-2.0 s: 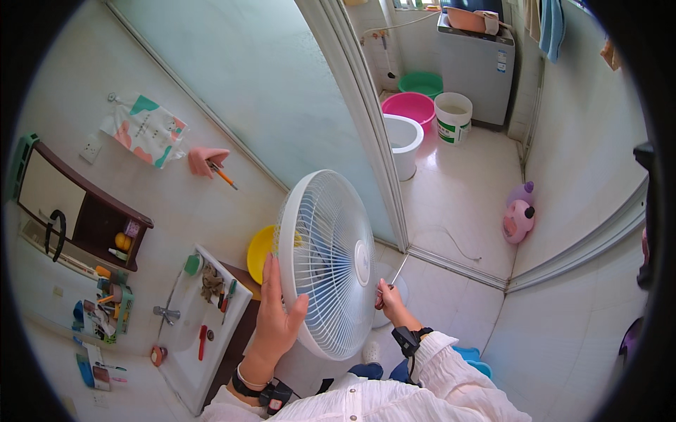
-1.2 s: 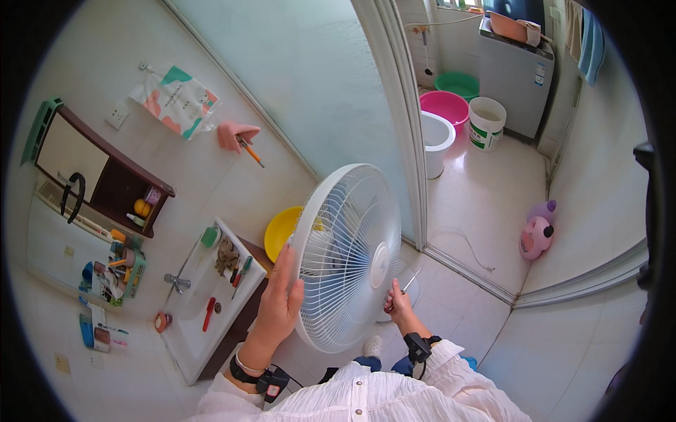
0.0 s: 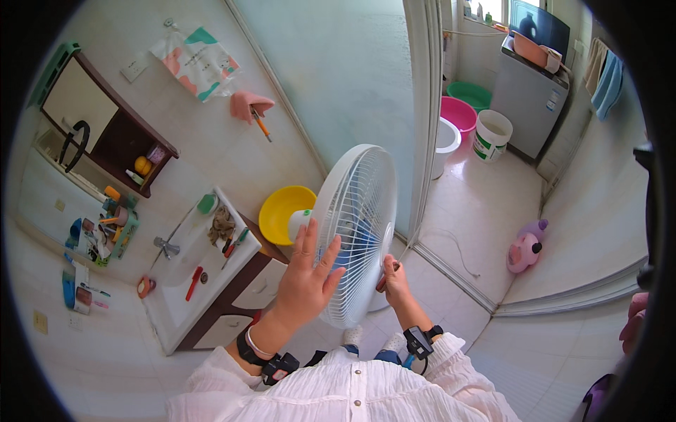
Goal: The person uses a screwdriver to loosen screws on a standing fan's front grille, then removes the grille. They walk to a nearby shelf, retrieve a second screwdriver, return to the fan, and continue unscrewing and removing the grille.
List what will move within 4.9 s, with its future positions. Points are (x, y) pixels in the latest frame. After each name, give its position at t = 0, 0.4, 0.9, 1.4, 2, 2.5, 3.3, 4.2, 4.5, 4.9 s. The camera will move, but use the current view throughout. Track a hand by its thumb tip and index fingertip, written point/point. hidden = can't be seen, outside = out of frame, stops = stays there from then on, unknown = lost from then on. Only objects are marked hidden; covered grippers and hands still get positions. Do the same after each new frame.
white wire front fan grille: (367, 241) (372, 239) (395, 250) (400, 274) (384, 262) (346, 255) (362, 303) (403, 322) (399, 331) (411, 349)
white plastic fan rim ring: (349, 234) (352, 235) (339, 230) (323, 238) (323, 238) (323, 238) (323, 238) (338, 202) (335, 227) (327, 321)
long brown-handled screwdriver: (392, 272) (392, 273) (392, 270) (395, 287) (398, 280) (448, 267) (469, 299) (483, 363) (477, 378) (470, 382)
left hand: (341, 269)/(332, 235) (357, 287)/(355, 254) (356, 268)/(335, 218) (359, 261)/(349, 243) (368, 278)/(359, 260) (391, 310)/(388, 289) (268, 230)/(253, 207) (316, 179)/(316, 170) (318, 237)/(331, 209) (299, 339)/(319, 321)
right hand: (387, 255)/(385, 262) (388, 257)/(383, 258) (384, 259)/(385, 265) (385, 280)/(384, 282) (389, 269)/(383, 274) (431, 268)/(438, 274) (449, 306)/(460, 304) (477, 348)/(480, 357) (469, 365)/(468, 372) (458, 369)/(462, 377)

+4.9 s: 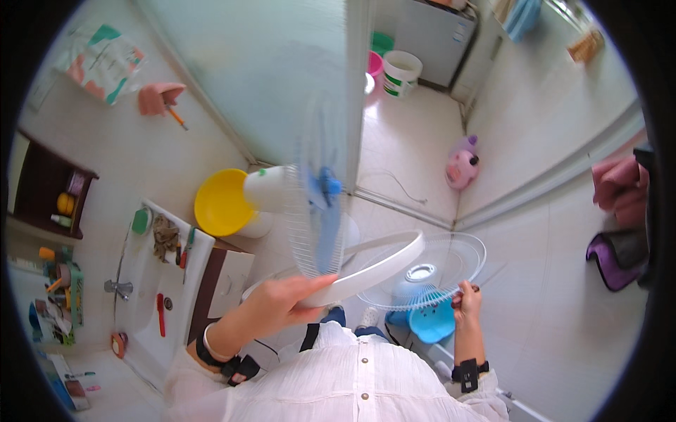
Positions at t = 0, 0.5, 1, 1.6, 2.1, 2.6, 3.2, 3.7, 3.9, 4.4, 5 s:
white wire front fan grille: (423, 272) (439, 297) (408, 296) (371, 320) (349, 323) (366, 322) (399, 282) (389, 248) (387, 251) (388, 244) (388, 244)
white plastic fan rim ring: (338, 276) (369, 311) (273, 347) (206, 364) (172, 346) (200, 335) (262, 332) (276, 337) (282, 332) (292, 331) (299, 332)
long brown-handled screwdriver: (477, 287) (476, 300) (448, 292) (425, 309) (404, 322) (410, 327) (419, 296) (401, 280) (394, 290) (388, 288) (384, 251)
left hand: (320, 310)/(337, 277) (372, 327)/(374, 305) (273, 350)/(261, 336) (182, 384)/(180, 374) (159, 397)/(162, 387) (154, 377)/(155, 367) (206, 366)/(204, 355) (216, 376)/(219, 371) (221, 371)/(225, 368) (236, 368)/(241, 366) (234, 359)/(238, 355)
right hand: (461, 280)/(467, 286) (458, 299)/(466, 298) (439, 293)/(444, 295) (408, 314)/(410, 317) (393, 317)/(395, 322) (389, 326)/(396, 329) (405, 293)/(413, 295) (392, 273)/(394, 275) (387, 285)/(390, 288) (380, 287)/(384, 287) (422, 274)/(418, 283)

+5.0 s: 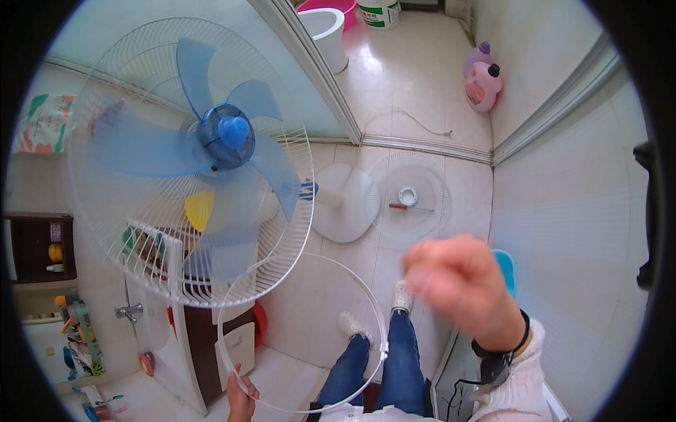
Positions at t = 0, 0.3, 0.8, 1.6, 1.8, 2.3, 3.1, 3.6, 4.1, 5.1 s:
white plastic fan rim ring: (302, 333) (298, 335) (371, 298) (477, 244) (467, 249) (462, 249) (444, 270) (407, 281) (398, 297) (433, 360)
long brown-handled screwdriver: (409, 208) (409, 208) (409, 208) (409, 208) (409, 208) (395, 240) (175, 278) (171, 257) (172, 264) (380, 301)
bunch of small screwdrivers: (161, 263) (161, 263) (161, 263) (161, 263) (161, 263) (161, 263) (161, 263) (161, 263) (168, 256) (393, 296)
left hand: (230, 372)/(239, 365) (226, 369)/(237, 361) (297, 328)/(308, 324) (394, 224)/(397, 214) (399, 210)/(403, 201) (394, 251)/(388, 250) (189, 285)/(178, 281) (183, 269)/(172, 264) (181, 274)/(173, 259) (375, 319)/(373, 314)
right hand: (418, 272)/(415, 289) outside (444, 323)/(473, 317) (473, 288)/(488, 280) (470, 290)/(484, 283) (470, 287)/(482, 277) (473, 294)/(472, 281) (449, 302)/(451, 287) (407, 325)/(424, 307) outside/(427, 421)

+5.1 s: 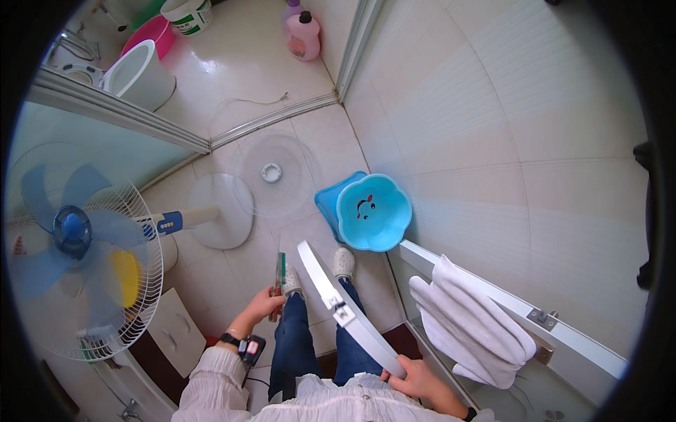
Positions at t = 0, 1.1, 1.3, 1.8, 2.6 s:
white plastic fan rim ring: (349, 313) (396, 340) (394, 343) (343, 315) (299, 317)
long brown-handled screwdriver: (278, 283) (369, 266) (369, 266) hidden hidden
bunch of small screwdrivers: (281, 273) (373, 265) (374, 264) hidden hidden
left hand: (285, 300)/(283, 297) (376, 278)/(361, 274) (367, 279)/(353, 275) (244, 309)/(237, 304) (169, 347)/(156, 338)
right hand: (388, 379)/(386, 372) (422, 366)/(424, 361) (417, 363)/(419, 357) (369, 349)/(370, 335) (346, 354)/(346, 339)

